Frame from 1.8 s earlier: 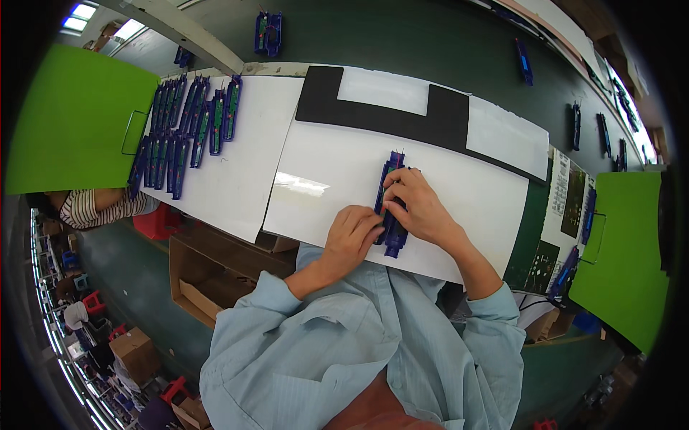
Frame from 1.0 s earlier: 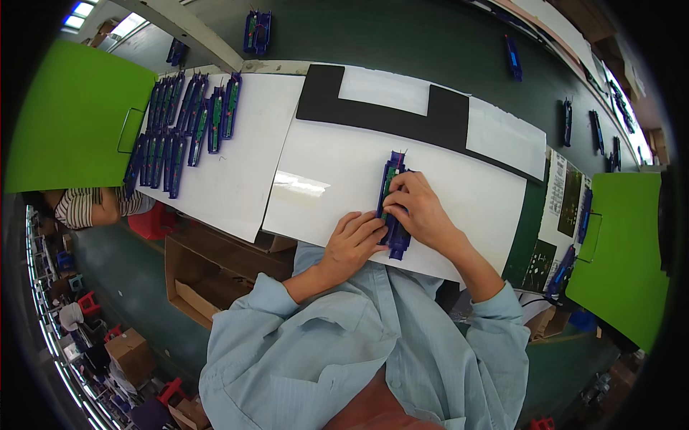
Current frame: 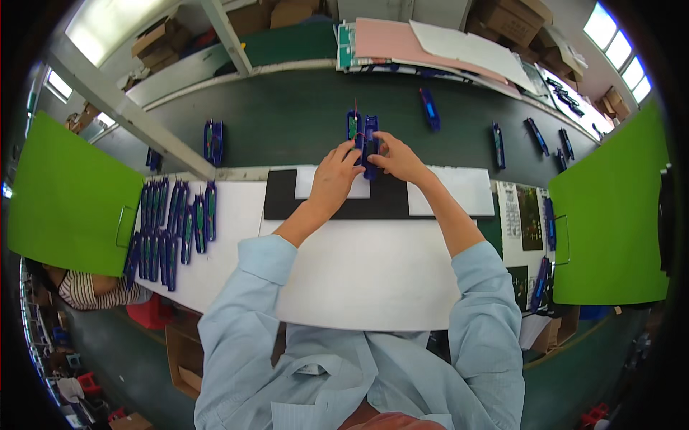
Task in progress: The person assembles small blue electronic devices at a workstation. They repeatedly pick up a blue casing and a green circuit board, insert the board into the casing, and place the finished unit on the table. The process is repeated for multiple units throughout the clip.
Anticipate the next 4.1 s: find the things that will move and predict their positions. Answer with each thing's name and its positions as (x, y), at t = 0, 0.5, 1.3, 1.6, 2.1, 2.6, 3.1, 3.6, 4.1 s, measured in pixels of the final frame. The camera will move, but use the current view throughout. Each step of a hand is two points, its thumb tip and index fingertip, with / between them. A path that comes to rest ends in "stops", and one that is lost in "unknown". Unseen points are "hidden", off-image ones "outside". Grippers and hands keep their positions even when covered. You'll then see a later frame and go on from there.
blue casing with green circuit board: (354, 131) (329, 124) stops
blue casing with battery: (370, 144) (346, 130) stops
blue casing with green circuit board: (498, 145) (498, 145) (380, 243) (352, 264) (357, 273) (357, 273) (357, 273) (361, 266) (362, 266)
blue casing with battery: (430, 109) (425, 100) (379, 223) (393, 262) (377, 279) (377, 279) (377, 279) (380, 276) (383, 274)
small black foam pad: hidden hidden hidden hidden hidden hidden (408, 180) (383, 288) (379, 289)
left hand: (357, 173)/(354, 157) (383, 222)/(383, 207) (367, 222)/(356, 198) (363, 249)/(353, 224) (390, 218)/(393, 194) (388, 223)/(396, 198) (388, 214)/(392, 194) (373, 323)/(374, 310) (374, 323)/(375, 309)
right hand: (365, 163)/(371, 139) (426, 115)/(439, 104) (381, 240)/(391, 216) (387, 274)/(405, 244) (407, 184)/(409, 175) (400, 169)/(400, 154) (408, 183)/(415, 168) (389, 282)/(394, 267) (382, 285)/(387, 269)

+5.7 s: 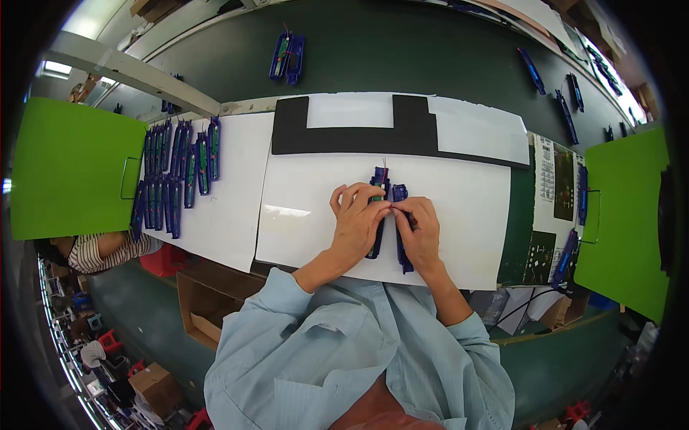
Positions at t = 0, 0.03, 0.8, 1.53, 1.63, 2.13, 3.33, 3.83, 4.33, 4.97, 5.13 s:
blue casing with green circuit board: (378, 211) (378, 211) (371, 213) (370, 213) (370, 212) (368, 211) (391, 146) (358, 39) stops
blue casing with battery: (403, 226) (403, 226) (384, 234) (380, 237) (380, 236) (376, 234) (421, 184) (382, 47) stops
blue casing with green circuit board: (566, 117) (566, 117) (566, 117) (566, 117) (566, 117) (566, 117) (566, 117) (566, 117) (522, 89) (409, 207) (387, 214)
blue casing with battery: (531, 70) (531, 70) (531, 70) (531, 70) (531, 70) (531, 70) (531, 70) (481, 42) (526, 78) (418, 168) (421, 197)
left hand: (384, 211)/(386, 207) (384, 212)/(386, 207) (368, 232)/(370, 222) (376, 249)/(368, 232) (380, 263)/(373, 242) (381, 268)/(378, 250) (382, 205)/(385, 193) (410, 157)/(408, 136) (415, 157)/(415, 141) (410, 166)/(400, 136) (396, 179)/(394, 157)
right hand: (394, 213)/(396, 206) (395, 213)/(396, 206) (378, 224)/(376, 218) (379, 221)/(382, 221) (379, 221)/(383, 219) (381, 221)/(384, 219) (412, 187)/(412, 156) (468, 51)/(490, 40) (523, 90)/(540, 83) (411, 196)/(425, 169) (404, 221)/(431, 190)

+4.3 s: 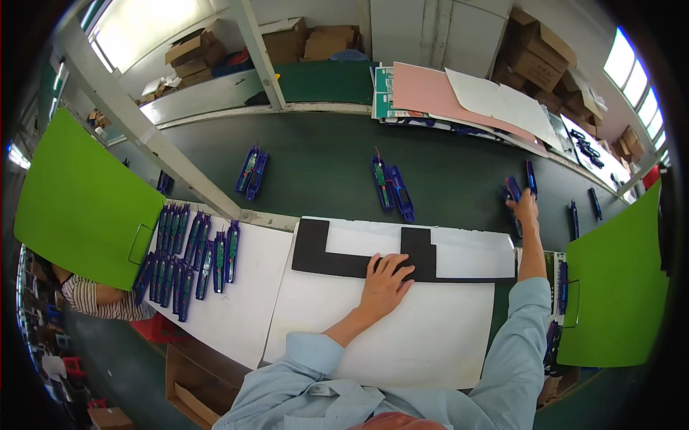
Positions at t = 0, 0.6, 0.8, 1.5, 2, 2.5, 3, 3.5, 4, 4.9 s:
blue casing with green circuit board: (511, 207) (406, 328) (387, 332) (376, 327) (376, 327) (380, 320) (381, 321) (382, 321) (378, 333) (380, 326)
blue casing with battery: (516, 191) (416, 293) (416, 316) (395, 330) (395, 330) (397, 333) (402, 329) (402, 331) (401, 336) (402, 343)
small black foam pad: hidden hidden hidden hidden (435, 242) (409, 340) (402, 345) (402, 344) hidden hidden
left hand: (413, 283)/(415, 269) (410, 292)/(403, 266) (397, 302)/(396, 282) (423, 268)/(426, 248) (424, 268)/(425, 247) (393, 355)/(398, 349) (391, 374)/(398, 367) (389, 374)/(397, 367) (388, 323)/(394, 317) (383, 343)/(382, 336)
right hand: (512, 202)/(528, 192) (408, 316)/(421, 292) (400, 336)/(426, 310) (430, 244)/(436, 240) (432, 240)/(437, 236) (414, 335)/(415, 332) (402, 341)/(406, 337) (404, 335)/(413, 328) (397, 326)/(403, 325) (396, 332)/(397, 329)

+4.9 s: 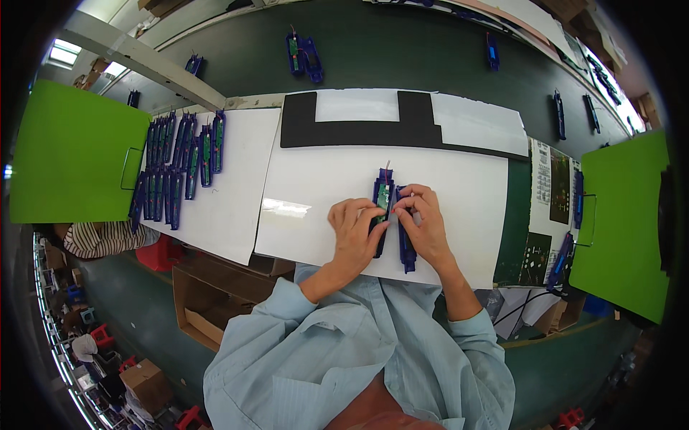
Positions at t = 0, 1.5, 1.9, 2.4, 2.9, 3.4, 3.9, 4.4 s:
blue casing with green circuit board: (381, 210) (380, 212) (381, 211) (386, 215) (380, 24) (332, 30) stops
blue casing with battery: (406, 228) (398, 229) (401, 230) (408, 231) (402, 44) (353, 39) stops
blue casing with green circuit board: (560, 116) (560, 116) (560, 116) (560, 116) (560, 116) (560, 116) (532, 105) (413, 153)
blue casing with battery: (492, 52) (492, 52) (492, 52) (492, 52) (492, 52) (449, 29) (526, 85) (428, 131)
left hand: (385, 224)/(383, 216) (380, 262)/(384, 248) (378, 262)/(384, 248) (374, 265)/(383, 253) (402, 86)/(400, 67) (423, 148)/(419, 134) (424, 144)/(419, 133) (421, 140)/(419, 125)
right hand: (398, 211)/(399, 207) (388, 227)/(386, 224) (391, 229)/(386, 224) (400, 257)/(416, 211) (415, 60)/(435, 47) (462, 59)/(473, 49) (525, 106)/(537, 106) (418, 168)/(429, 158)

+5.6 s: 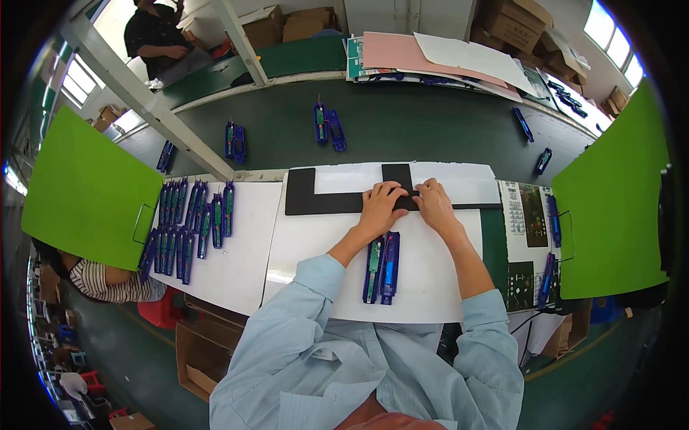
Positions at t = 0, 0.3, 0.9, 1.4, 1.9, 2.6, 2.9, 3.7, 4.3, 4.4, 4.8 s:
small black foam pad: (416, 197) (414, 198) (415, 229) (392, 277) (391, 278) hidden hidden hidden hidden hidden hidden
left hand: (404, 214)/(405, 196) (406, 214)/(406, 195) (392, 221)/(393, 210) (384, 310)/(390, 296) (384, 309)/(390, 298) (380, 248)/(386, 245) (378, 260)/(379, 254) (367, 284)/(369, 275) (373, 312)/(376, 297) stops
right hand: (416, 198)/(417, 191) (415, 198)/(419, 191) (418, 225)/(420, 223) (395, 270)/(398, 268) (394, 266)/(399, 260) (386, 265)/(391, 263) (383, 263)/(385, 258) (374, 272)/(373, 269) (377, 276)/(379, 275) stops

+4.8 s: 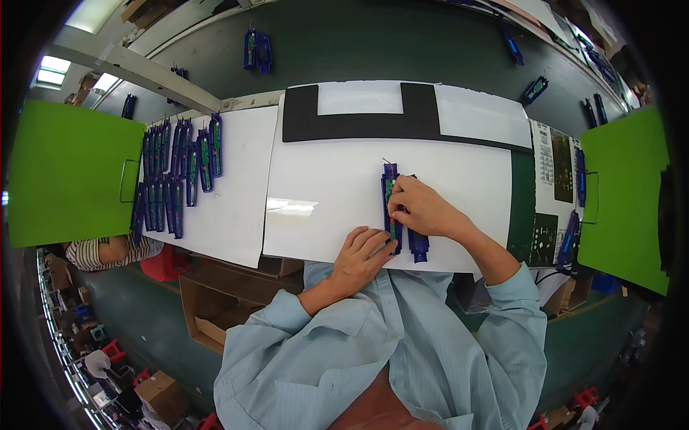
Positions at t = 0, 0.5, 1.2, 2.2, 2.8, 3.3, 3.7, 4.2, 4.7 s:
blue casing with green circuit board: (392, 206) (390, 205) (394, 200) (370, 25) stops
blue casing with battery: (417, 219) (411, 217) (421, 216) (393, 32) stops
blue casing with green circuit board: (534, 90) (534, 90) (534, 90) (534, 90) (512, 72) (417, 169) (389, 211) (382, 207) (382, 207)
blue casing with battery: (511, 46) (511, 46) (511, 46) (480, 28) (513, 61) (419, 125) (413, 207) (406, 215) (406, 215)
left hand: (389, 257)/(396, 242) (391, 257)/(396, 243) (387, 257)/(393, 242) (420, 142)/(418, 121) (428, 144)/(426, 124) (414, 122)/(410, 109) (388, 175)/(387, 156) (425, 132)/(429, 107) (421, 141)/(426, 115)
right hand: (396, 215)/(397, 214) (394, 220)/(396, 218) (402, 250)/(414, 208) (471, 42)/(488, 36) (505, 70)/(525, 73) (413, 152)/(427, 128) (400, 228)/(422, 202) (434, 87)/(435, 82) (425, 91)/(429, 87)

